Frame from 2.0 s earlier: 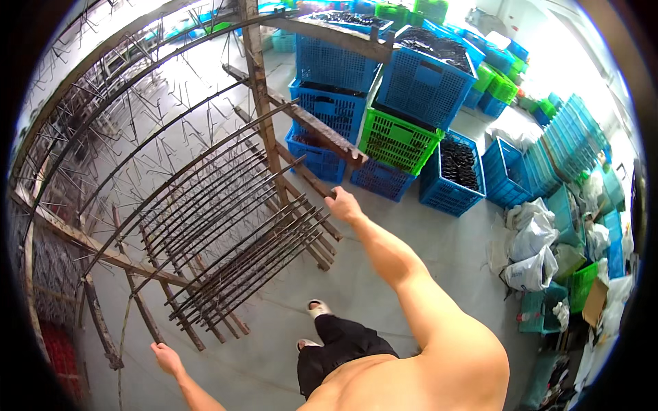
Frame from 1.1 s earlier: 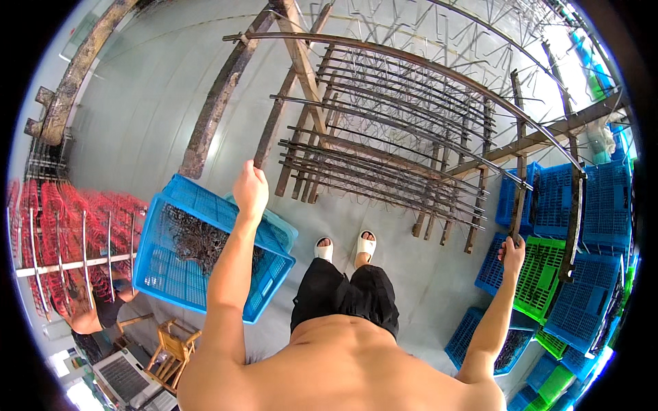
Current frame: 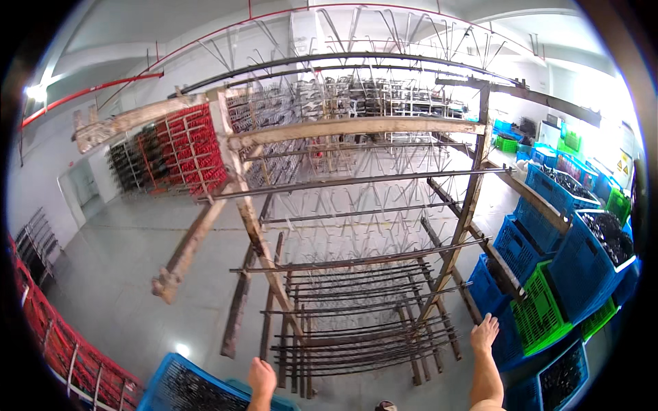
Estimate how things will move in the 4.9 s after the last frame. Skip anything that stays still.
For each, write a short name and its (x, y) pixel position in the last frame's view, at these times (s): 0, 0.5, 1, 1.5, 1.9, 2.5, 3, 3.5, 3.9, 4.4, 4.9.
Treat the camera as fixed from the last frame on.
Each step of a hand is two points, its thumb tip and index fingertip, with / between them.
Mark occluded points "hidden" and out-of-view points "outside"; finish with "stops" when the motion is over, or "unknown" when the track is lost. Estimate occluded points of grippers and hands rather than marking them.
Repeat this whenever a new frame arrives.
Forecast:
bundle of hooked metal rods: (365, 349) (365, 349) (365, 349) (372, 361) (370, 345) (371, 346) (443, 371) outside outside outside outside
bundle of hooked metal rods: hidden hidden hidden hidden (369, 362) (369, 362) (369, 362) (369, 362) (375, 364) (382, 367) (390, 370)
left hand: (265, 362)/(261, 363) (297, 365)/(294, 361) outside (268, 368)/(283, 361) (276, 344)/(285, 334) (285, 359)/(292, 349) (378, 377)/(378, 371) (465, 395)/(463, 396) outside (459, 405)/(451, 407) (312, 392)/(315, 388)
right hand: (475, 326)/(488, 313) (494, 217)/(489, 227) (427, 379)/(428, 382) (458, 333)/(448, 330) (463, 323)/(451, 313) (476, 328)/(463, 321) (533, 390)/(531, 383) unknown

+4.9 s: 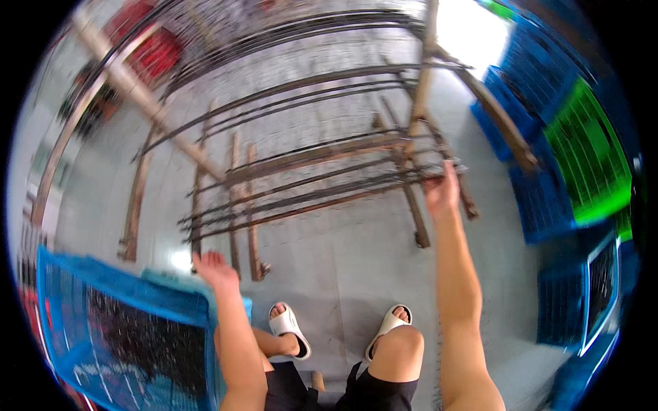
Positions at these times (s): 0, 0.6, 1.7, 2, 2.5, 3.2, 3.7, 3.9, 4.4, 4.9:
bundle of hooked metal rods: (451, 344) (466, 342) stops
bundle of hooked metal rods: (319, 195) (311, 190) (337, 227) (357, 266) (356, 218) (408, 256) stops
left hand: (194, 252)/(208, 247) (210, 210)/(214, 200) (212, 236)/(220, 233) (267, 250)/(274, 251) (239, 238)/(252, 239) (301, 257)/(303, 263) (385, 377)/(379, 374) (360, 365)/(352, 359) (347, 395)/(336, 387) outside
right hand: (449, 167)/(442, 165) (463, 157)/(456, 154) (504, 200)/(497, 192) (505, 261)/(498, 254) (437, 201)/(432, 201) (452, 347)/(451, 346) outside outside outside outside

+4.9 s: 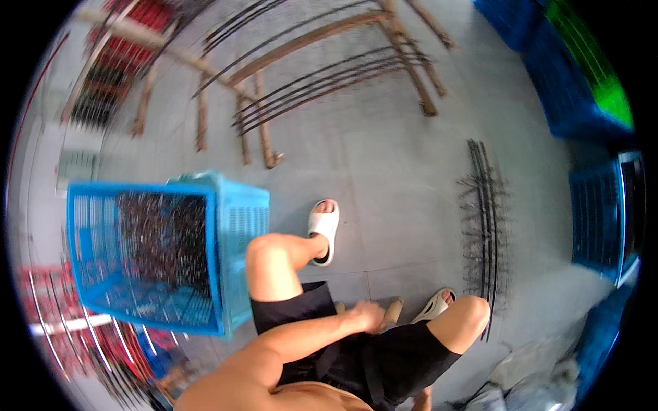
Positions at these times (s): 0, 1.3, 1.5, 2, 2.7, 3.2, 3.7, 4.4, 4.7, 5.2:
grey stool with wooden legs: (375, 324) hidden hidden hidden (387, 383) stops
left hand: (387, 319)/(373, 317) (221, 168)/(214, 175) (218, 178)/(208, 179) (226, 251)/(234, 250) (449, 315)/(453, 306) (421, 257)/(417, 243) (430, 262)/(424, 247) (415, 258)/(407, 248) (412, 264)/(404, 255) (290, 208)/(284, 203)
right hand: (434, 373)/(431, 373) (507, 75)/(512, 68) (526, 103)/(531, 94) (533, 185)/(535, 188) outside outside outside outside outside (480, 393)/(482, 391)

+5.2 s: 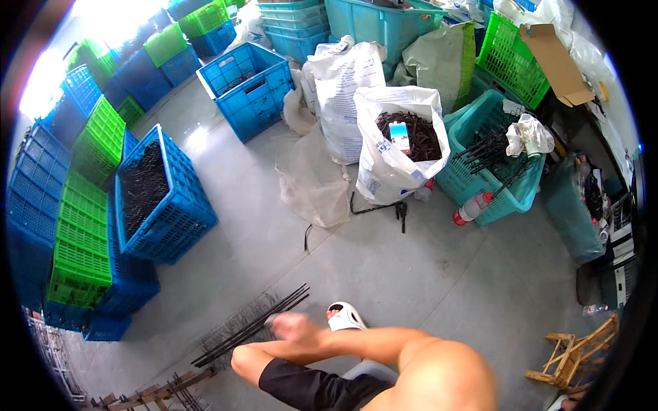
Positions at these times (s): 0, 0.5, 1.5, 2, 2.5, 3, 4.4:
right hand: (279, 330)/(278, 328) (319, 408)/(320, 401) outside (141, 393)/(145, 399) (161, 382)/(162, 387) (253, 401)/(257, 398) outside

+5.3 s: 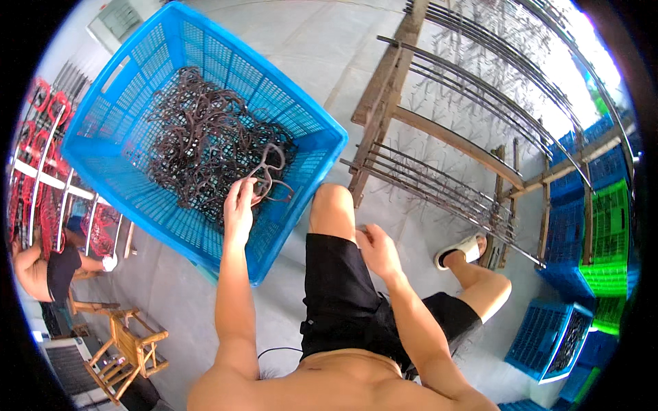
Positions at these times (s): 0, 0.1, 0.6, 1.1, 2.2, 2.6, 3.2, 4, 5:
brown eyeglass frame: (267, 173) (284, 178) (416, 278) (555, 267) (536, 242) (535, 242) (547, 247) (546, 248) (546, 254)
brown eyeglass frame: hidden hidden (392, 263) (386, 250) (388, 257) (415, 276) (457, 288) hidden (519, 234)
left hand: (253, 184)/(259, 182) (269, 201)/(274, 198) (371, 247)/(378, 243) (366, 255)/(390, 239) (374, 253)/(382, 245) (404, 256)/(406, 259) (444, 259)/(444, 265) (245, 193)/(235, 178) (237, 198)/(232, 198)
right hand: (359, 235)/(361, 233) (342, 230)/(350, 213) (437, 281)/(432, 272) (551, 278)/(550, 272) (542, 253)/(536, 253) (538, 253)/(532, 253) (533, 258)/(540, 253) (542, 268)/(541, 265) (522, 245)/(517, 243)

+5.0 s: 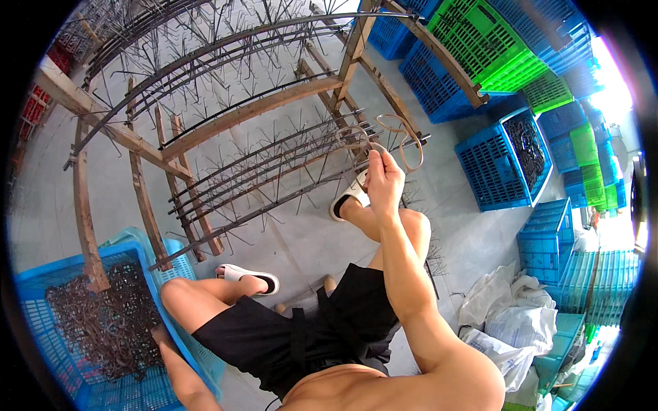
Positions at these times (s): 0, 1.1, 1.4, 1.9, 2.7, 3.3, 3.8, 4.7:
brown eyeglass frame: (360, 146) (382, 154) (376, 153) stops
brown eyeglass frame: hidden (147, 328) (222, 357) (308, 295) (335, 157) (327, 167) (332, 172) (332, 172)
brown eyeglass frame: hidden hidden (174, 316) (230, 299) (276, 299) (281, 281) (287, 245) (301, 169)
left hand: (162, 324)/(161, 325) (138, 341)/(137, 328) (218, 350)/(228, 340) (305, 322)/(292, 297) (251, 311)/(250, 303) (247, 306)/(249, 297) (266, 298)/(267, 286) (146, 298)/(139, 300)
right hand: (374, 152)/(368, 155) (378, 148)/(375, 154) (253, 306)/(248, 268) (317, 281)/(314, 259) (354, 159)/(345, 159) (339, 163)/(334, 171) (316, 256)/(323, 227) (315, 186)/(312, 194)

